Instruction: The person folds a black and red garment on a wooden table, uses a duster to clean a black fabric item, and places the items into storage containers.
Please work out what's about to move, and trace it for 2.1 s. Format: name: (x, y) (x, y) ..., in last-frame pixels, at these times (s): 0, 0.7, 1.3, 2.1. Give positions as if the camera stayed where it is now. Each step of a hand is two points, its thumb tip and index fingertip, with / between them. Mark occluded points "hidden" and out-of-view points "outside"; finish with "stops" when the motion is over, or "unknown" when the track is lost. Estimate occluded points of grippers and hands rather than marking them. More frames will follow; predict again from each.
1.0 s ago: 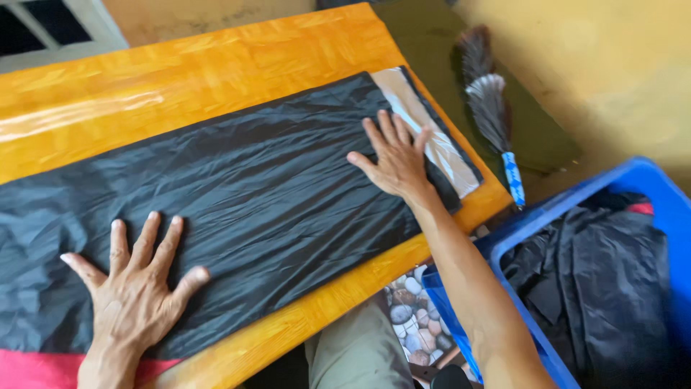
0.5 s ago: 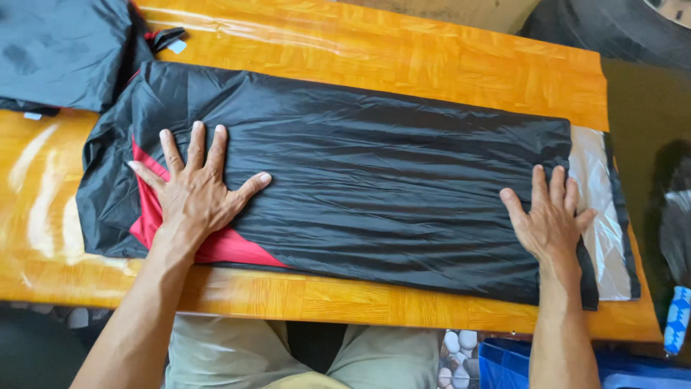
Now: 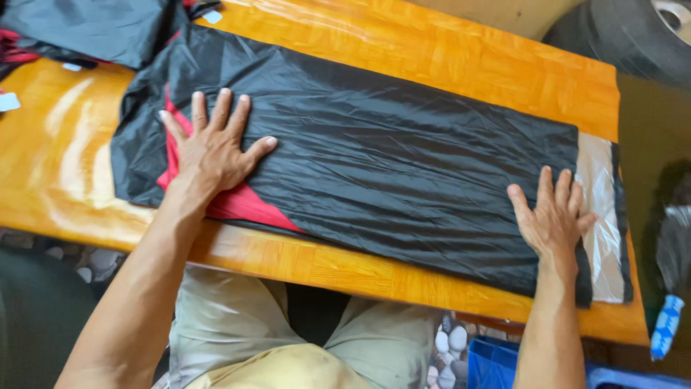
black and red garment: (362, 162) (362, 162) (335, 151) (333, 149)
left hand: (277, 144)/(249, 103) (376, 223)/(379, 184) (364, 223)/(365, 181) (365, 225)/(370, 189)
right hand: (515, 193)/(548, 177) (516, 193)/(552, 178) (393, 101)/(397, 72) (415, 129)/(425, 129)

